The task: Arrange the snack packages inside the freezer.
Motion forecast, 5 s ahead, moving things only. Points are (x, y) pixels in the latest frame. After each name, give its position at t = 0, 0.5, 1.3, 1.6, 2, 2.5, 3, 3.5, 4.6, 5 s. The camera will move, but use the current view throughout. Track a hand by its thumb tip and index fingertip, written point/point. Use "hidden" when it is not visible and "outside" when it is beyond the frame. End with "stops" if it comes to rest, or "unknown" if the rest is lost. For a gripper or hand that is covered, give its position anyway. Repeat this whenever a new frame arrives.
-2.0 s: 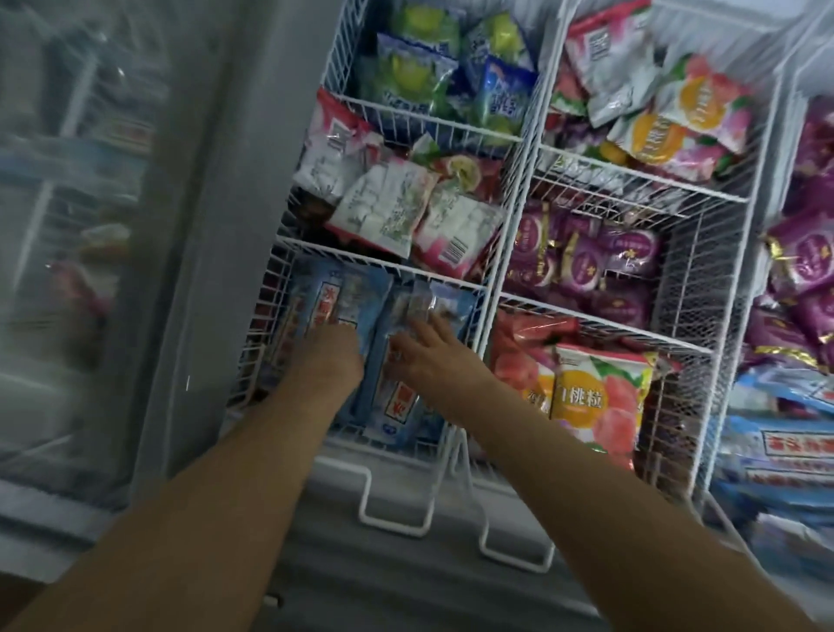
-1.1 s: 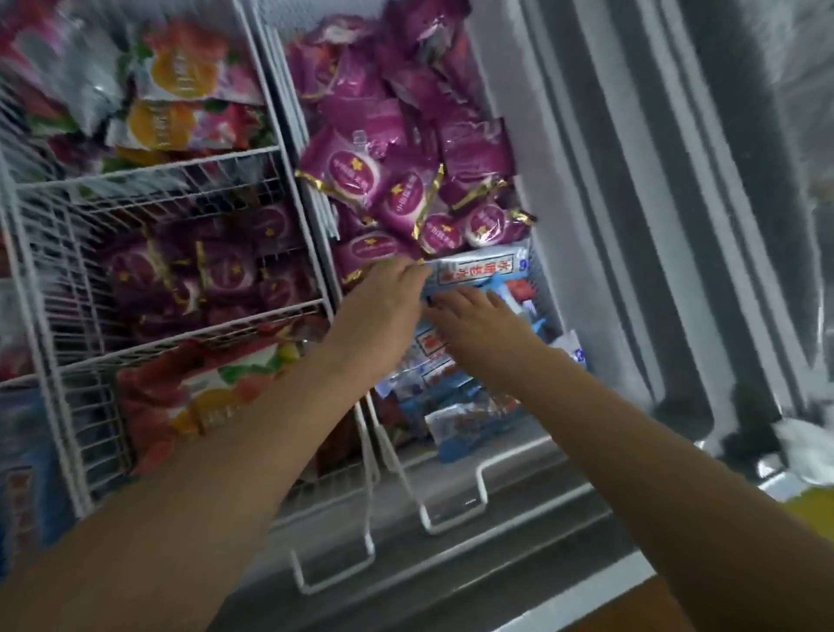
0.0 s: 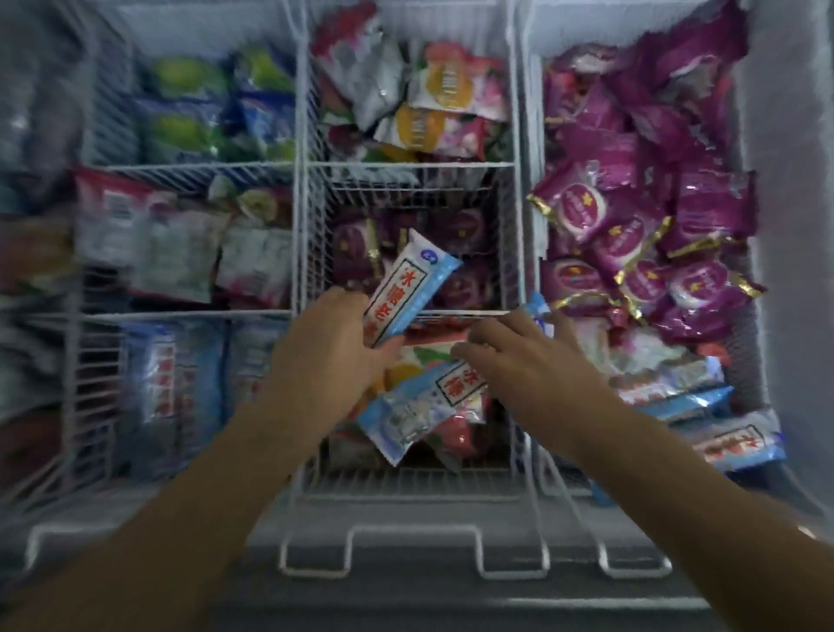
blue popsicle packet: (395, 297) (165, 365) (166, 377) (166, 377) hidden hidden hidden hidden hidden hidden
blue popsicle packet: (453, 384) (213, 410) (233, 376) (233, 376) hidden hidden hidden hidden hidden hidden
blue popsicle packet: (658, 386) (658, 386) (658, 386) (658, 386) (641, 396) (633, 376) (630, 351) (279, 359) (206, 374) (240, 387)
blue popsicle packet: (717, 446) (717, 446) (717, 446) (717, 446) (717, 446) (705, 439) (681, 423) (358, 399) (252, 388) (300, 386)
left hand: (406, 337)/(377, 326) (187, 385)/(160, 397) (297, 375)/(282, 341) (453, 365)/(445, 340) (639, 425)/(642, 394) (643, 401)/(623, 380) (656, 370)/(644, 358) (297, 368)/(279, 375) (200, 383)/(180, 359) (488, 385)/(488, 364)
right hand: (505, 390)/(459, 353) (232, 390)/(206, 383) (347, 381)/(324, 331) (504, 380)/(491, 332) (687, 470)/(662, 419) (709, 452)/(686, 419) (693, 444)/(659, 401) (381, 394)/(345, 373) (263, 422)/(234, 375) (554, 412)/(542, 374)

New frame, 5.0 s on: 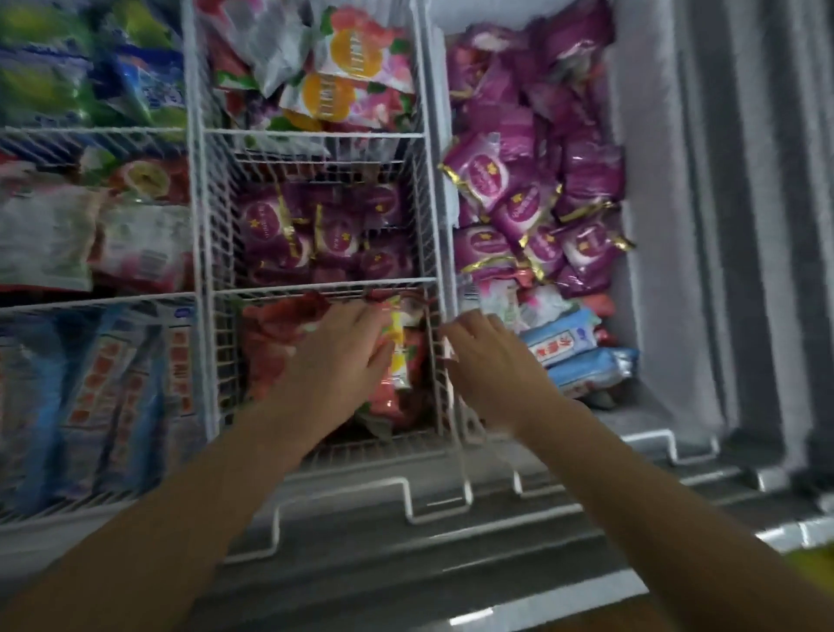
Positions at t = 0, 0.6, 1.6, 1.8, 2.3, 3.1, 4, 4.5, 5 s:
blue popsicle packet: (550, 345) (546, 325) outside (2, 369) (9, 372) hidden hidden hidden hidden
blue popsicle packet: (584, 373) (565, 378) (27, 376) (65, 367) (108, 365) hidden hidden hidden hidden
purple snack packet: (480, 173) (480, 173) (480, 173) (480, 173) (480, 173) (476, 185) (323, 205) (323, 205) hidden
purple snack packet: (524, 206) (524, 206) (524, 206) (524, 206) (524, 206) (516, 205) (393, 181) hidden hidden
purple snack packet: (483, 249) (483, 249) (483, 249) (483, 249) (483, 249) (483, 249) (483, 249) (490, 250) (314, 219)
purple snack packet: (589, 242) (589, 242) (589, 242) (589, 242) (589, 242) (589, 242) (589, 242) (570, 261) (383, 219)
left hand: (388, 345)/(387, 324) (507, 345)/(510, 321) (28, 417)/(16, 411) (41, 428)/(15, 406) (270, 295)/(262, 259) (477, 210)/(491, 156) (410, 249)/(405, 211) (490, 274)/(495, 234) (318, 244)/(298, 190)
right hand: (454, 363)/(441, 329) (559, 364)/(536, 343) (101, 407)/(56, 404) (130, 401)/(96, 399) (308, 312)/(289, 257) (521, 227)/(529, 182) (468, 221)/(480, 180) (559, 296)/(566, 243) (409, 235)/(389, 170)

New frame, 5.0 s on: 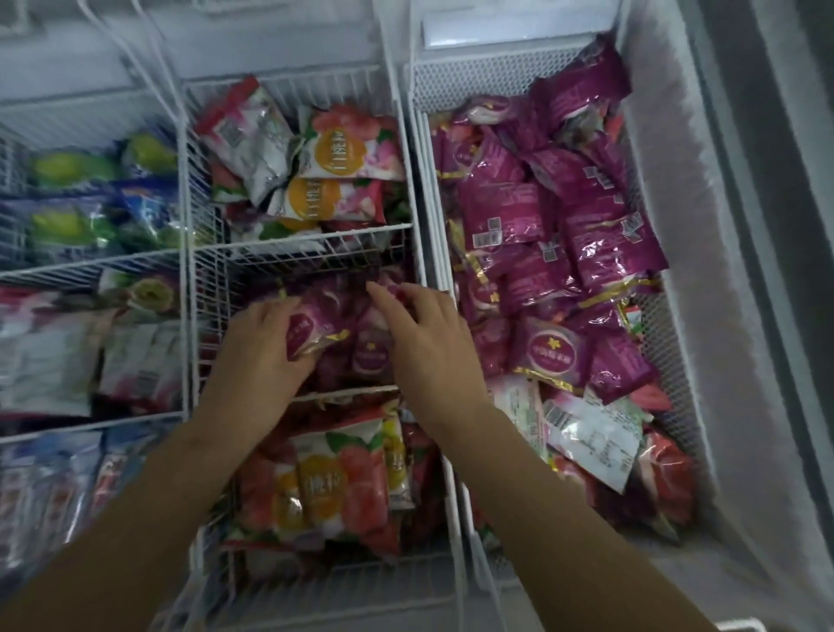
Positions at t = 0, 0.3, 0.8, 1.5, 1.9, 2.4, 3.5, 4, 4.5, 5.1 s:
purple snack packet: (313, 326) (320, 314) (334, 307) hidden hidden hidden hidden hidden hidden hidden
purple snack packet: (380, 326) (382, 303) (393, 306) hidden hidden hidden hidden hidden hidden hidden
purple snack packet: (489, 344) (489, 344) (487, 337) (340, 313) (309, 302) hidden hidden hidden hidden hidden
purple snack packet: (551, 352) (551, 352) (547, 351) (399, 309) (351, 324) (366, 327) hidden hidden hidden hidden
purple snack packet: (537, 274) (537, 274) (537, 274) (537, 274) (537, 274) (551, 277) (288, 318) (288, 318) hidden hidden
purple snack packet: (615, 358) (615, 358) (615, 358) (615, 358) (615, 358) (591, 340) hidden hidden hidden hidden
purple snack packet: (503, 215) (503, 215) (503, 215) (503, 215) (503, 215) (503, 215) (503, 215) (513, 257) (363, 279) hidden
purple snack packet: (615, 251) (615, 251) (615, 251) (615, 251) (615, 251) (615, 251) (615, 251) (601, 278) (450, 292) hidden
left hand: (316, 353)/(296, 299) (331, 346)/(298, 293) (502, 373)/(491, 333) (363, 354)/(338, 308) (325, 334)/(286, 279) (564, 309)/(552, 257) (416, 285)/(408, 257) (511, 281)/(515, 241) (370, 313)/(341, 254) (460, 284)/(455, 254)
right hand: (409, 342)/(380, 278) (368, 343)/(361, 283) (536, 377)/(557, 326) (415, 342)/(413, 284) (357, 348)/(369, 298) (573, 376)/(599, 328) (552, 283)/(576, 245) (580, 312)/(581, 272) (446, 320)/(454, 265) (557, 248)/(573, 220)

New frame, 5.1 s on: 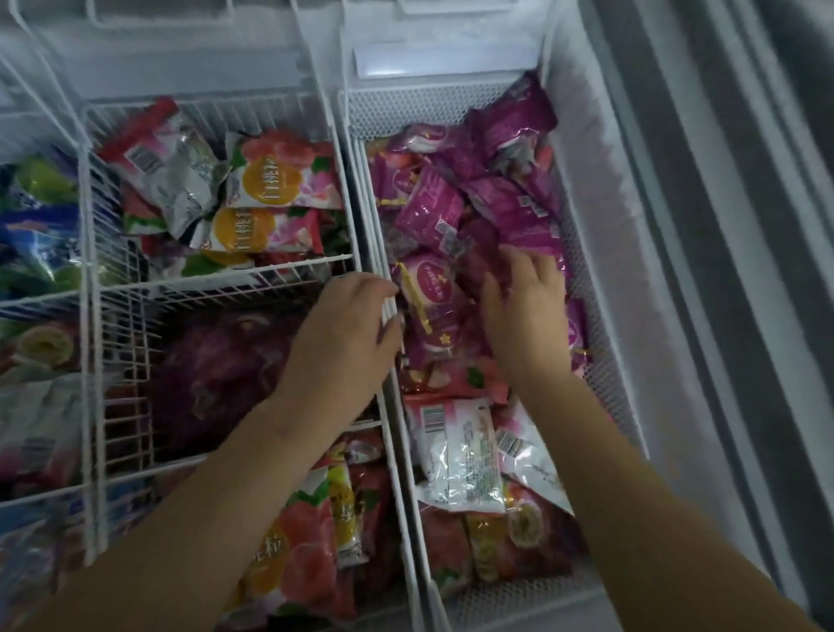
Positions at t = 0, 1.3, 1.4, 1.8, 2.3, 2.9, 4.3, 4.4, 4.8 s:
purple snack packet: (427, 284) (219, 371) (216, 360) hidden hidden hidden hidden hidden hidden
purple snack packet: (534, 254) (273, 349) (278, 354) hidden hidden hidden hidden hidden hidden
purple snack packet: hidden (443, 340) (443, 340) (443, 340) (449, 334) (218, 347) hidden hidden hidden
purple snack packet: (575, 332) (575, 332) (575, 332) (575, 332) (560, 381) (258, 350) hidden hidden hidden
purple snack packet: hidden (474, 261) (474, 261) (474, 261) (474, 261) (474, 261) (457, 301) (396, 307) (218, 356)
purple snack packet: hidden (532, 338) (532, 338) (532, 338) (532, 338) (532, 338) (518, 314) (484, 315) (287, 344)
left hand: (398, 319)/(390, 287) (240, 408)/(229, 350) (253, 411)/(235, 343) (363, 319)/(362, 294) (431, 365)/(463, 319) (238, 390)/(216, 332) (447, 332)/(453, 269) (389, 347)/(388, 279) (225, 418)/(223, 353)
right hand: (493, 276)/(506, 248) (275, 375)/(284, 325) (270, 396)/(291, 339) (493, 340)/(510, 303) (529, 402)/(523, 352) (273, 377)/(277, 322) (522, 336)/(550, 282) (474, 332)/(502, 276) (277, 384)/(275, 351)

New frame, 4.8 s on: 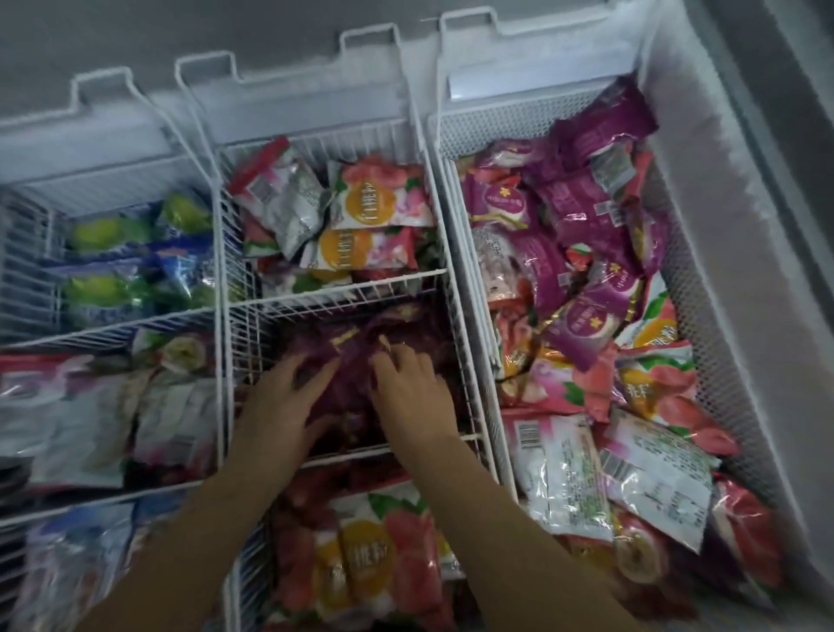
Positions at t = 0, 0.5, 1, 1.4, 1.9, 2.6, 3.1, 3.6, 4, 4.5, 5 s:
purple snack packet: (542, 271) (542, 271) (549, 270) (445, 310) (326, 357) hidden hidden hidden hidden hidden hidden
purple snack packet: (582, 326) (582, 322) (583, 319) (535, 335) (393, 364) hidden hidden hidden hidden hidden hidden
purple snack packet: (499, 201) (499, 201) (499, 201) (499, 201) (499, 201) (499, 201) (501, 215) (502, 244) (321, 353) (320, 343) hidden
purple snack packet: (612, 284) (612, 284) (612, 284) (612, 284) (612, 284) (612, 284) (607, 269) (566, 278) (385, 359) (408, 342) hidden
purple snack packet: (650, 238) (650, 238) (650, 238) (650, 238) (650, 238) (650, 238) (650, 238) (650, 238) (650, 238) (650, 238) (620, 251)
left hand: (334, 423)/(332, 362) (465, 338)/(460, 303) (542, 295)/(541, 258) (446, 346)/(434, 285) (328, 389)/(300, 346) (467, 331)/(463, 286) (527, 236)/(514, 208) (479, 284)/(482, 230) (331, 386)/(297, 350) (359, 393)/(316, 343) (594, 239)/(585, 183)
right hand: (380, 393)/(378, 361) (547, 325)/(551, 303) (573, 344)/(580, 306) (530, 362)/(539, 313) (366, 396)/(403, 337) (507, 301)/(519, 260) (610, 265)/(616, 251) (561, 311)/(570, 269) (374, 390)/(386, 340) (365, 392)/(407, 333) (609, 262)/(638, 222)

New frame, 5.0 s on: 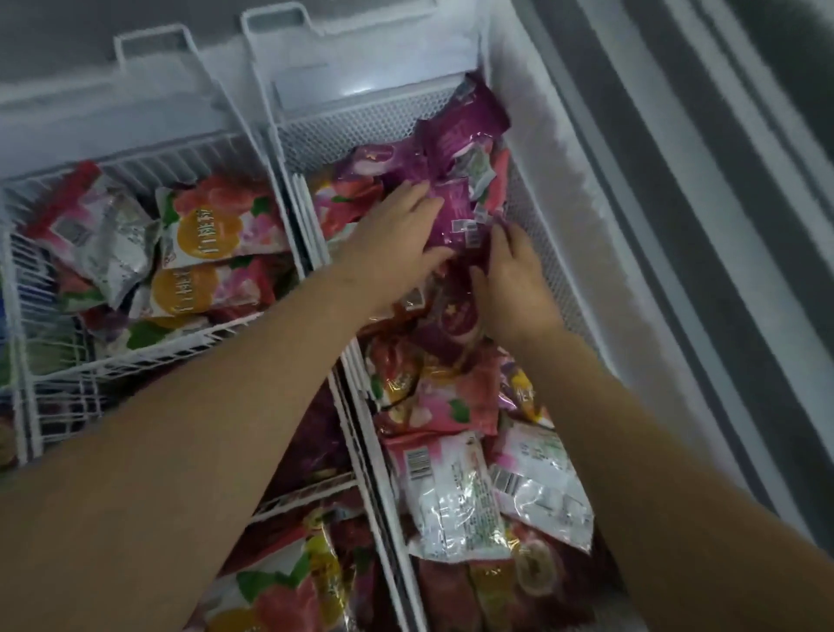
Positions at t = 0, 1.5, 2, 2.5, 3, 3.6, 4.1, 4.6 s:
purple snack packet: (446, 215) (159, 416) hidden hidden hidden hidden hidden hidden
purple snack packet: (485, 254) (238, 403) hidden hidden hidden hidden hidden hidden
purple snack packet: (414, 182) (414, 182) (414, 182) (437, 186) (414, 228) (166, 425) (169, 426) hidden
purple snack packet: (450, 323) (450, 323) (451, 314) (452, 306) (445, 354) (247, 399) (259, 387) hidden
left hand: (451, 247)/(436, 187) (194, 470)/(152, 415) (335, 348)/(311, 279) (441, 207)/(433, 157) (388, 267)/(413, 220) (196, 479)/(170, 416) (202, 476)/(170, 410) (370, 194)/(386, 138)
right hand: (475, 267)/(499, 221) (201, 465)/(247, 385) (395, 337)/(418, 285) (428, 345)/(441, 291) (442, 398)/(430, 330) (215, 482)/(240, 393) (236, 461)/(244, 388) (458, 181)/(430, 133)

